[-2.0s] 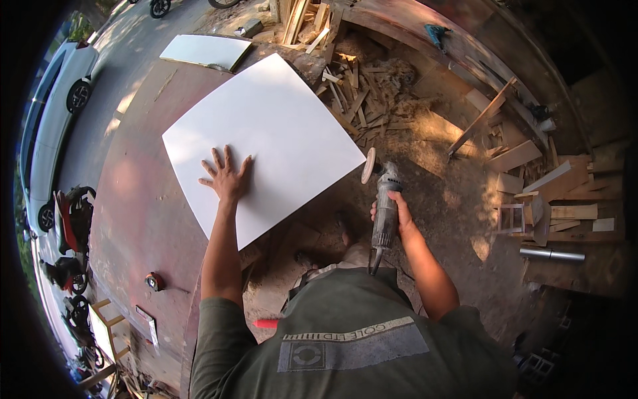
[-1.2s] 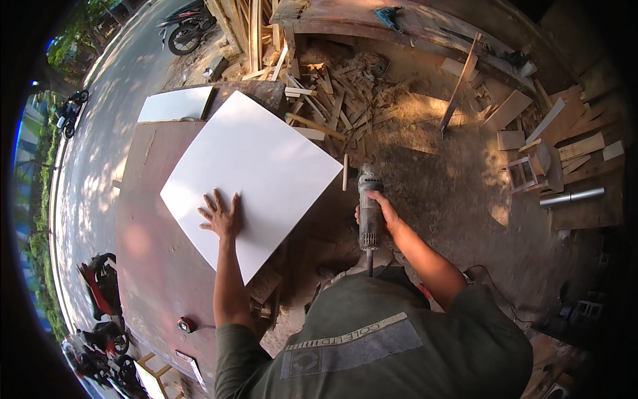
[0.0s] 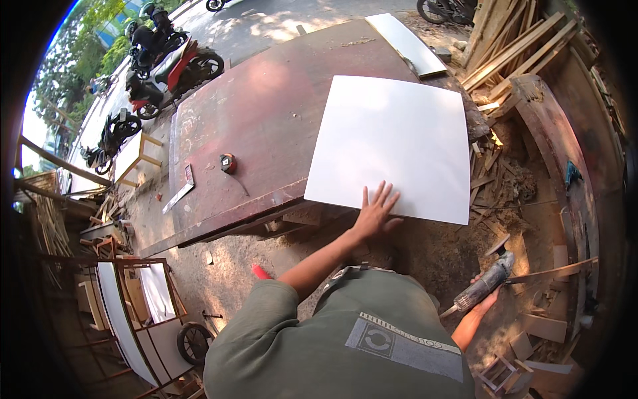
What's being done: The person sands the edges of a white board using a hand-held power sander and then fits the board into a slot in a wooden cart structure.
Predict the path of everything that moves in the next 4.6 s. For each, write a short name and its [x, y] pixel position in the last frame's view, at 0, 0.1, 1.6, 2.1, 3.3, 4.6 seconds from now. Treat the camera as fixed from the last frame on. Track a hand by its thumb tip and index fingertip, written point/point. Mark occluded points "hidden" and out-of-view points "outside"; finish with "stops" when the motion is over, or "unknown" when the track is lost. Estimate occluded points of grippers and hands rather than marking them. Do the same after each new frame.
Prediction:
white square board: [393, 148] [392, 146] [392, 146] [388, 149] [359, 144] [236, 378]
hand-held power sander: [485, 281] [497, 276] [508, 235] [502, 249] [511, 228] [370, 113]
left hand: [400, 221]/[398, 193] [405, 258]/[406, 238] [501, 266]/[493, 251] [426, 218]/[416, 222] [289, 143]/[295, 143] outside
right hand: [502, 281]/[491, 269] [515, 277]/[501, 264] [512, 235]/[499, 234] [506, 247]/[495, 249] [516, 229]/[503, 230] [368, 134]/[387, 125]

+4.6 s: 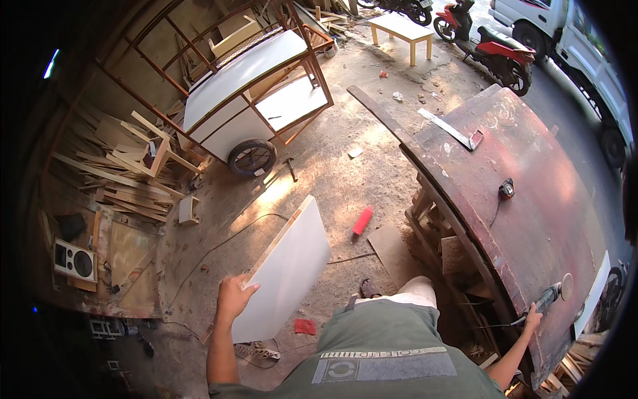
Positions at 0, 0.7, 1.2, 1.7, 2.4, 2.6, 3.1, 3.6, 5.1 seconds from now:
white square board: [284, 271] [256, 126] [238, 99] [259, 94] [283, 87] [285, 87] [280, 90] [277, 88] [277, 96]
left hand: [257, 287]/[251, 282] [209, 202]/[202, 204] [206, 195]/[202, 194] [247, 154]/[242, 153] [268, 136]/[264, 136] [270, 133]/[267, 128] [266, 121]/[261, 118] [264, 109]/[259, 108] [265, 112]/[258, 111]
right hand: [533, 303]/[538, 314] [305, 157]/[308, 129] [266, 104]/[273, 94] [266, 85]/[265, 79] [284, 79]/[285, 75] [288, 77]/[288, 73] [286, 80]/[287, 73] [289, 76]/[288, 70] [287, 76]/[282, 70]

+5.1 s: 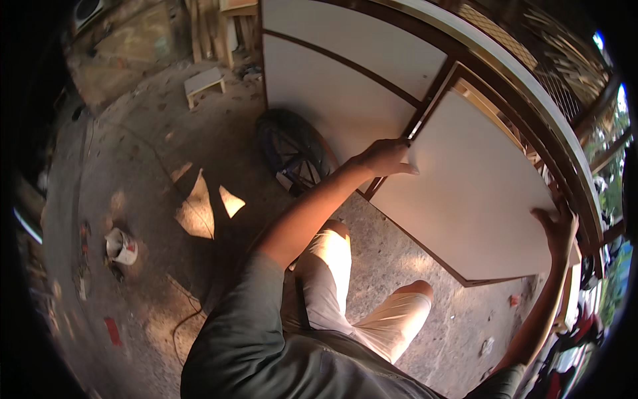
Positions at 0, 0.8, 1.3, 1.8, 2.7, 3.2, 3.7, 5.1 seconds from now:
white square board: [469, 190] [489, 198] [524, 183] [498, 188] [487, 203] [493, 212] [493, 205] [492, 199]
brown wooden cart door frame: [523, 128] [523, 128] [523, 128] [523, 128] [523, 128] [523, 128] [523, 128] [537, 144]
left hand: [414, 171]/[410, 147] [357, 207]/[361, 212] [465, 114]/[457, 111] [454, 121]/[443, 109] [450, 141]/[441, 128] [433, 119]/[414, 119] [426, 106]/[404, 105] [416, 132]/[388, 132]
right hand: [538, 213]/[551, 192] [578, 248]/[586, 240] [565, 310]/[571, 300] [513, 281]/[514, 282] [500, 282]/[501, 280] [494, 270]/[500, 279] [496, 264]/[500, 274] [502, 264]/[523, 265]

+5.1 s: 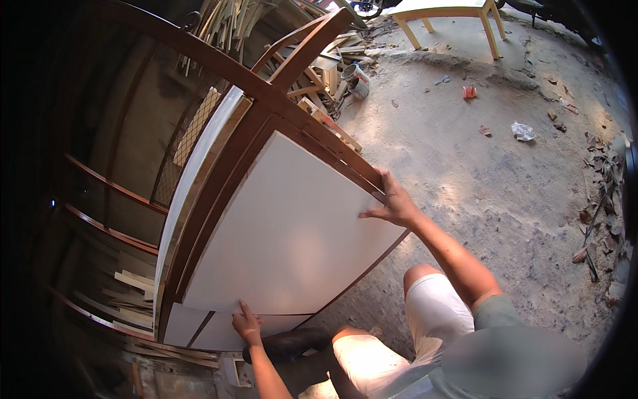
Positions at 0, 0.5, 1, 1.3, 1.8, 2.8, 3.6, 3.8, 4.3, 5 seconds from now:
white square board: [289, 234] [294, 232] [296, 247] [290, 238] [293, 239] [258, 294] [261, 278] [267, 271] [269, 261] [263, 277]
brown wooden cart door frame: [219, 199] [229, 184] [246, 205] [236, 205] [229, 198] [194, 257] [219, 221] [234, 212] [236, 211] [217, 225]
left hand: [240, 302]/[247, 312] [237, 300]/[245, 310] [253, 295]/[255, 308] [254, 300]/[248, 308] [253, 301]/[244, 304] [269, 312]/[260, 307] [267, 309]/[265, 313] [266, 314]/[269, 321] [249, 311]/[249, 312] [262, 312]/[258, 315]
right hand: [362, 215]/[372, 168] [366, 198]/[371, 172] [383, 188]/[382, 163] [389, 173]/[387, 152] [395, 166]/[392, 144] [237, 263]/[206, 246] [241, 260]/[208, 251] [234, 267]/[205, 256] [233, 265]/[208, 242] [231, 262]/[206, 246]

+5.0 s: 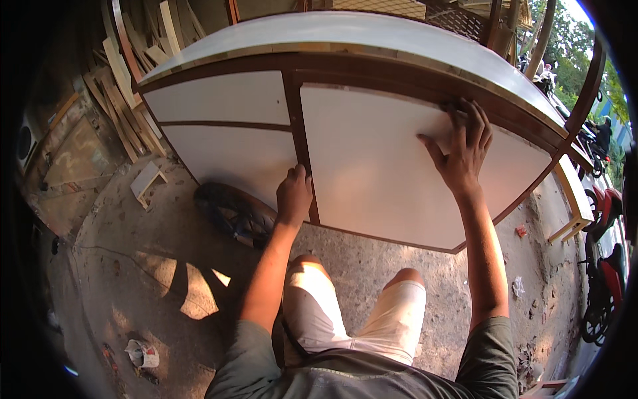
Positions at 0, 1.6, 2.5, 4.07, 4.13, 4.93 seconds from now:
white square board: [404, 170] [391, 163] [395, 156] [389, 158] [402, 158] [452, 171]
brown wooden cart door frame: [429, 95] [460, 87] [422, 91] stops
left hand: [310, 178]/[302, 175] [316, 182]/[312, 180] [346, 123]/[324, 88] [348, 120]/[315, 83] [348, 120]/[315, 82] [341, 116]/[312, 80]
right hand: [423, 134]/[448, 106] [429, 134]/[457, 102] [449, 115]/[438, 135] [390, 105]/[397, 99] [400, 115]/[409, 102] [491, 130]/[498, 128]

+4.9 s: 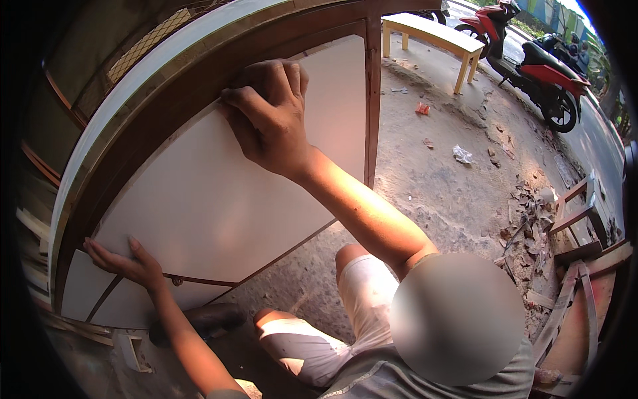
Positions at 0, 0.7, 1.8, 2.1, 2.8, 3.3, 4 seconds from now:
white square board: [244, 185] [286, 146] [261, 167] [265, 170] [260, 176] [232, 201] [247, 189]
brown wooden cart door frame: [194, 105] [194, 105] [167, 110] [165, 103] [178, 117] [209, 102] [223, 99]
right hand: [231, 104]/[233, 95] [429, 27]/[447, 2] [333, 79]/[335, 58] [336, 82]/[337, 65] [335, 88]/[332, 59] [358, 74]/[351, 61] [357, 77]/[350, 63]

